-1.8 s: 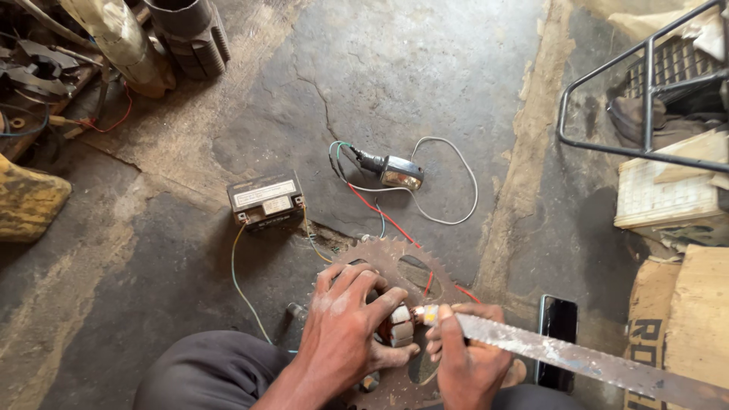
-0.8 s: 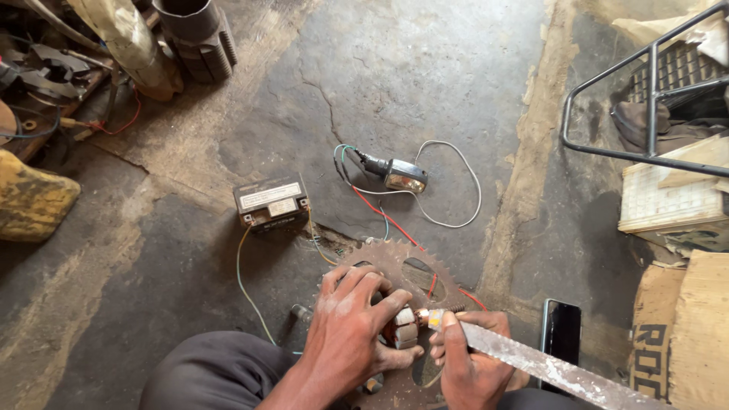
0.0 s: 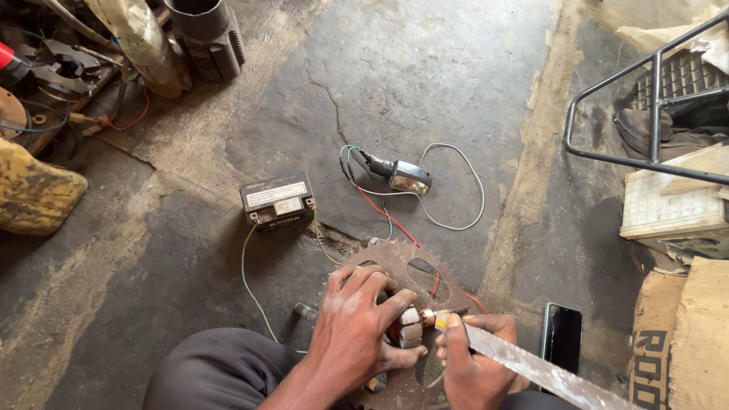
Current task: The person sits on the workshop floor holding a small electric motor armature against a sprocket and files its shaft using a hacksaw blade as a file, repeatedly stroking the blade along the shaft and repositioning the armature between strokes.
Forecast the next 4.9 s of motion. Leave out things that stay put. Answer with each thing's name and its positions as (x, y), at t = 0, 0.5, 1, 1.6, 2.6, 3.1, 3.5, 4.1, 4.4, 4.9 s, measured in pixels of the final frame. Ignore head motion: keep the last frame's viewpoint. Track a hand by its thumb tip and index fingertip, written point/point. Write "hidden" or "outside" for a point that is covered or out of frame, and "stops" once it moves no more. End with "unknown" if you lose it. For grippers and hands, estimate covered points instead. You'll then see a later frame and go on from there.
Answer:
rusty hacksaw blade: (547, 374) (566, 374) (556, 372) (574, 359) (558, 368) (567, 364) (518, 373) (498, 374) (501, 374) (496, 377)

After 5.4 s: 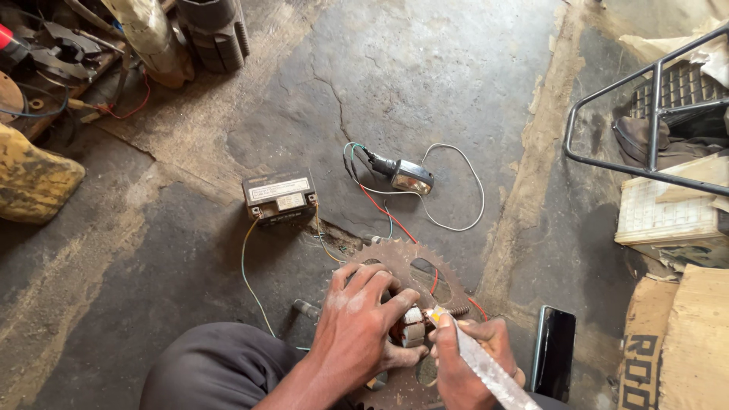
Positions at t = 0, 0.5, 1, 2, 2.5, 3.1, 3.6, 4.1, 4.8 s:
rusty hacksaw blade: (496, 376) (496, 372) (491, 377) (584, 352) (585, 298) (584, 325) (583, 307) (587, 305) (584, 314)
right hand: (446, 325)/(465, 329) (447, 320)/(464, 327) (445, 326)/(465, 327) (456, 319)/(454, 322) (453, 298)/(463, 291) (446, 302)/(462, 303) (441, 302)/(454, 302) (439, 300)/(451, 303) (442, 297)/(454, 297)

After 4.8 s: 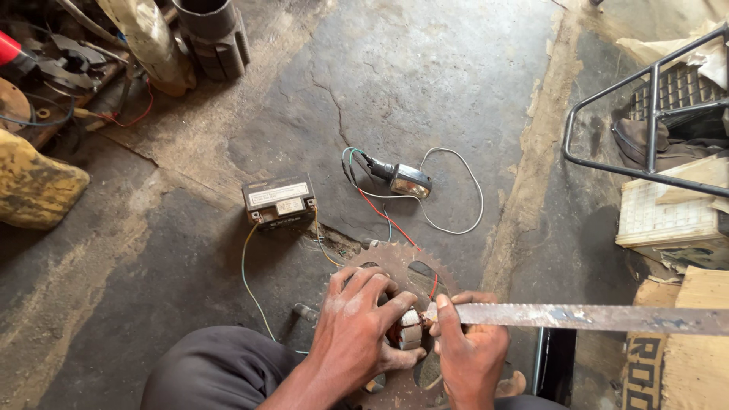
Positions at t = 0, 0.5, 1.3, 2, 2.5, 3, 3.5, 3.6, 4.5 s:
rusty hacksaw blade: (583, 317) (584, 317) (595, 367) (564, 341) (593, 342) (638, 350) (664, 386) (622, 376) (569, 311)
small motor armature: (410, 329) (410, 328) (408, 330) (404, 319) (400, 317) (400, 317) (400, 317) (400, 317) (404, 329)
left hand: (415, 357)/(412, 300) (417, 358)/(413, 299) (409, 344)/(404, 310) (419, 351)/(414, 347) (404, 391)/(391, 380) (409, 365)/(406, 357) (393, 379)/(389, 347) (395, 354)/(386, 298) (406, 358)/(394, 300)
right hand: (441, 300)/(454, 300) (445, 301)/(457, 302) (521, 338)/(525, 330) (498, 338)/(498, 334) (516, 295)/(517, 300) (537, 312)/(549, 307) (507, 321)/(517, 317) (484, 313)/(486, 305) (455, 313)/(454, 320)

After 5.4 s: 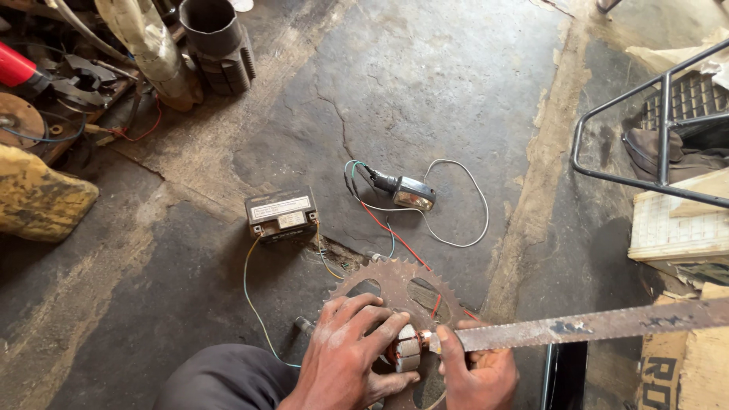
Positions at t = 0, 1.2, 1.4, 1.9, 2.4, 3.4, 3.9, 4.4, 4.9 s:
rusty hacksaw blade: (581, 327) (586, 314) (590, 307) (591, 294) (579, 305) (563, 270) (563, 273) (574, 277) (555, 272)
right hand: (445, 330)/(464, 323) (452, 320)/(457, 333) (449, 319)/(455, 328) (459, 309)/(461, 321) (458, 310)/(462, 321) (448, 313)/(450, 323) (453, 308)/(451, 318) (457, 307)/(456, 318) (449, 310)/(451, 321)

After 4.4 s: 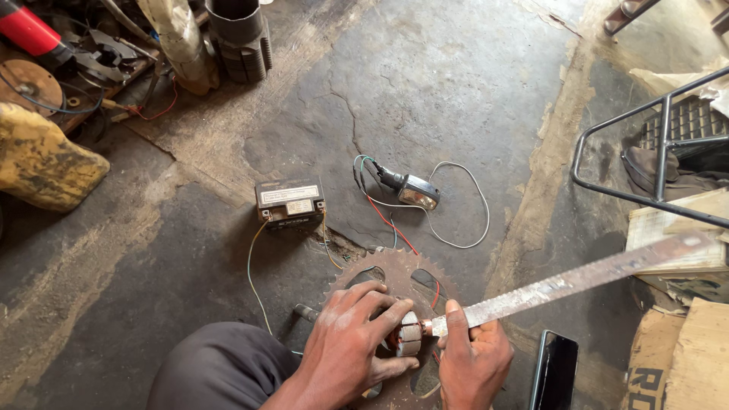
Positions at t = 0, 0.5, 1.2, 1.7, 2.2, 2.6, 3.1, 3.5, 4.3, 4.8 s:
rusty hacksaw blade: (569, 282) (552, 277) (549, 266) (563, 259) (587, 345) (584, 322) (585, 326) (586, 327) (589, 339) (595, 305)
right hand: (454, 305)/(452, 316) (446, 308)/(447, 320) (452, 302)/(452, 316) (459, 307)/(455, 321) (457, 318)/(455, 317) (451, 317)/(449, 322) (454, 315)/(449, 322) (452, 316)/(448, 322) (450, 318)/(450, 319) (439, 311)/(436, 321)

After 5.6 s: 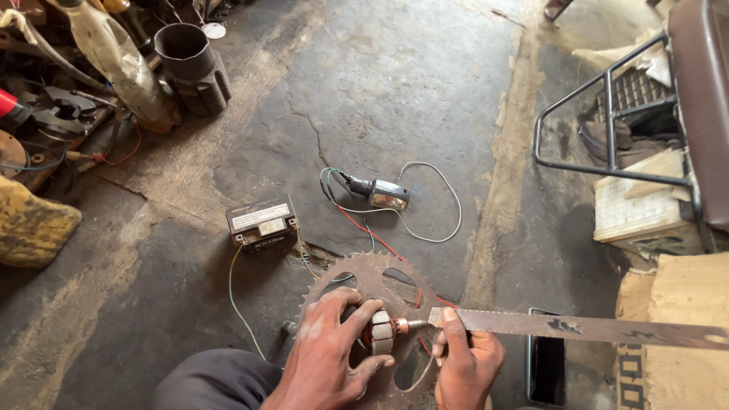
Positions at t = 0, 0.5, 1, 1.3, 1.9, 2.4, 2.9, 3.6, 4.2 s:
rusty hacksaw blade: (581, 328) (553, 311) (527, 306) (534, 311) (536, 293) (552, 271) (548, 290) (550, 288) (553, 297)
small motor armature: (382, 331) (373, 336) (357, 338) (357, 338) (369, 336) (379, 337) stops
left hand: (385, 365)/(377, 303) (377, 368)/(367, 304) (361, 368)/(354, 305) (362, 366)/(354, 306) (374, 365)/(366, 303) (380, 368)/(372, 302) stops
right hand: (450, 313)/(443, 321) (410, 328)/(406, 330) (393, 333)/(390, 327) (398, 330)/(394, 326) (407, 329)/(399, 329) (419, 322)/(414, 327) (421, 323)/(420, 328) (419, 322)/(418, 328) (418, 328)/(419, 330)

